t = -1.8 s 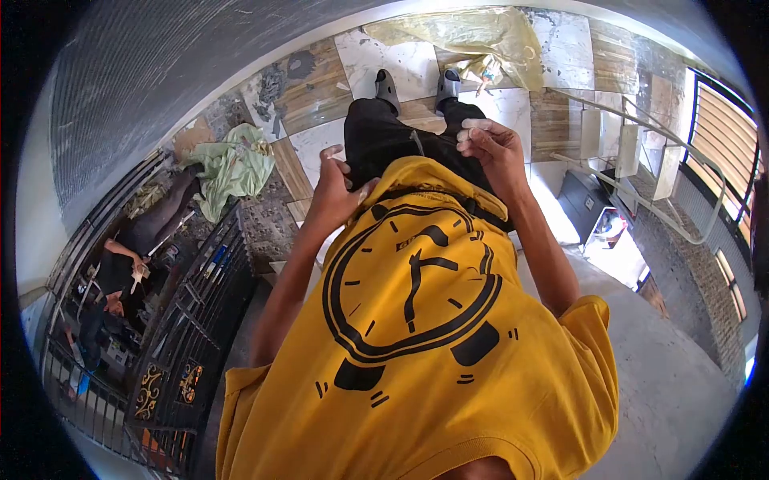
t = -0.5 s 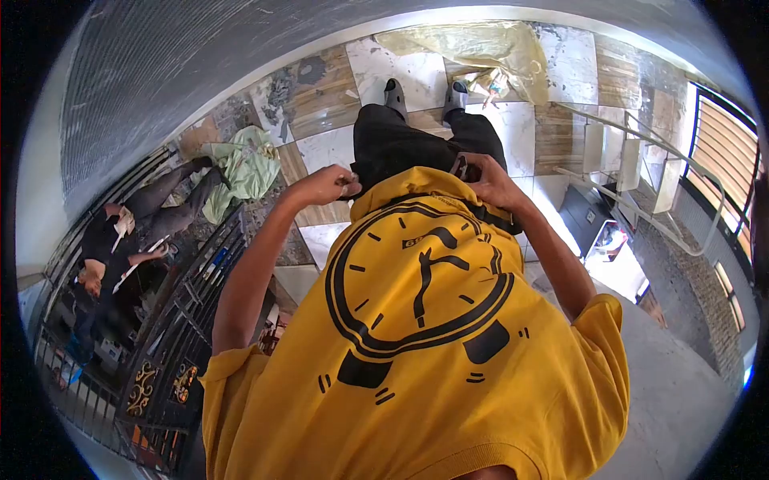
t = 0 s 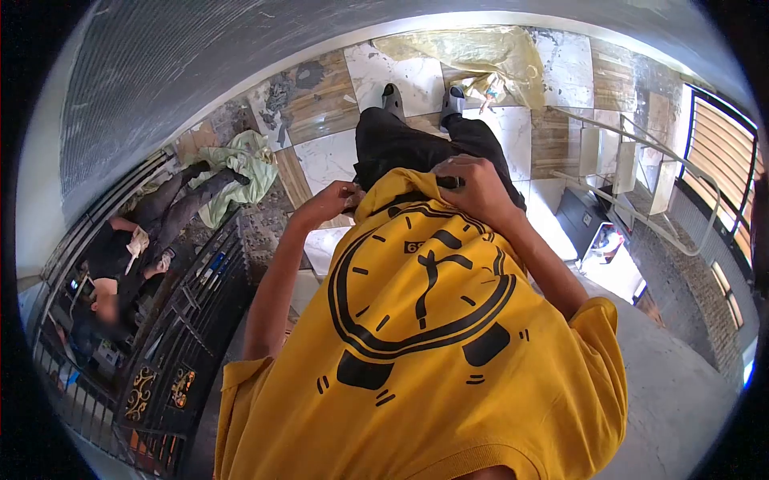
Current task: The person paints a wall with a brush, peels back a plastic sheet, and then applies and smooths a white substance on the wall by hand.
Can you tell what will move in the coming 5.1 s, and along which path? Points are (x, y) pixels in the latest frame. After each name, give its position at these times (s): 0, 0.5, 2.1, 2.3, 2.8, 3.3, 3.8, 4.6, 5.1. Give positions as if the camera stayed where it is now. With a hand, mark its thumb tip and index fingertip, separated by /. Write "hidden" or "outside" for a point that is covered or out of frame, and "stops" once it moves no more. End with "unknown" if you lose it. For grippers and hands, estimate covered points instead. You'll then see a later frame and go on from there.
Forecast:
paintbrush with teal band: (490, 95) (490, 95) (490, 95) (492, 93) (494, 92) (449, 54) (434, 44) (431, 33) (439, 40)
large yellowish plastic sheet: (476, 50) (476, 50) (476, 50) (476, 50) (471, 63) (454, 53) (446, 53) stops
left hand: (368, 196)/(361, 192) (363, 190)/(362, 193) (452, 54)/(459, 49) (437, 55)/(441, 50) (412, 51)/(413, 44) (404, 50)/(401, 44) (397, 55)/(394, 49) stops
right hand: (444, 187)/(441, 170) (442, 177)/(447, 176) (485, 104)/(495, 103) (487, 102)/(493, 104) (492, 102)/(495, 97) (454, 64)/(458, 61) (437, 50)/(442, 48) (434, 40)/(438, 36) (443, 50)/(448, 46)

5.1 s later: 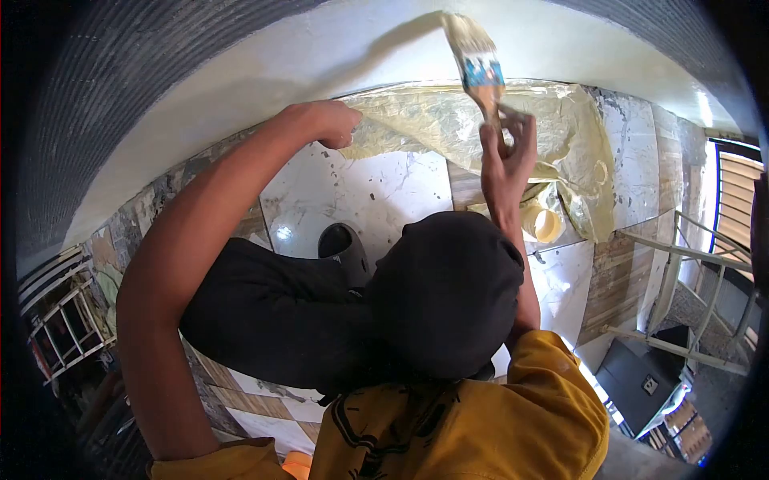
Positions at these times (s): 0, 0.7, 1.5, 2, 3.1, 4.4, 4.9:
paintbrush with teal band: (482, 76) (451, 108) (459, 105) (454, 70) (557, 257) (521, 256) (512, 244)
large yellowish plastic sheet: (493, 122) (505, 123) (505, 120) (511, 125) (470, 131) stops
small yellowish plastic sheet: (535, 206) (535, 206) (535, 206) (535, 206) (524, 219) (490, 219) (472, 215)
left hand: (342, 142)/(343, 129) (334, 141)/(335, 132) (339, 135)/(343, 130) (353, 140)/(355, 137) (483, 206)/(482, 192) (435, 219)/(427, 211) (422, 215)/(414, 207)
right hand: (486, 121)/(499, 110) (459, 133)/(465, 128) (467, 135)/(474, 127) (459, 121)/(468, 110) (544, 280)/(542, 280) (517, 286)/(526, 281) (521, 275)/(525, 265)

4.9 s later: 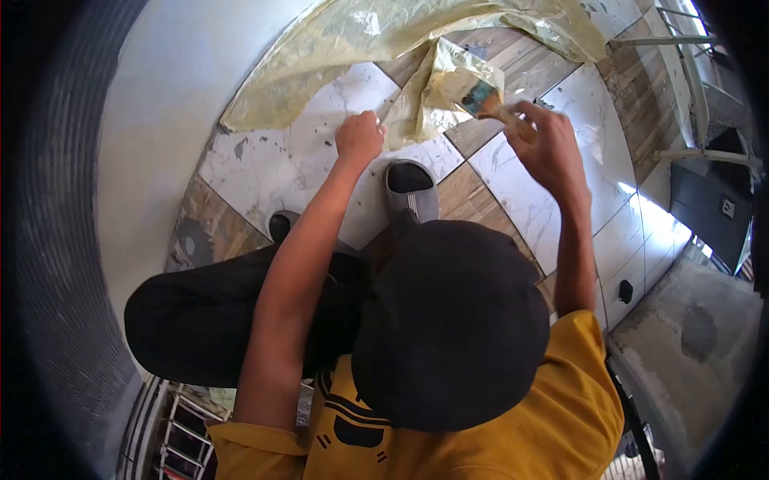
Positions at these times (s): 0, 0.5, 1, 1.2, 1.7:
paintbrush with teal band: (481, 97) (458, 102) (439, 106) (455, 103) (495, 105)
small yellowish plastic sheet: (427, 96) (410, 108) (413, 107) stops
right hand: (513, 128)/(513, 114) (437, 92)/(438, 89) (456, 100)/(461, 97) (491, 101)/(495, 97) (533, 118)/(530, 134)

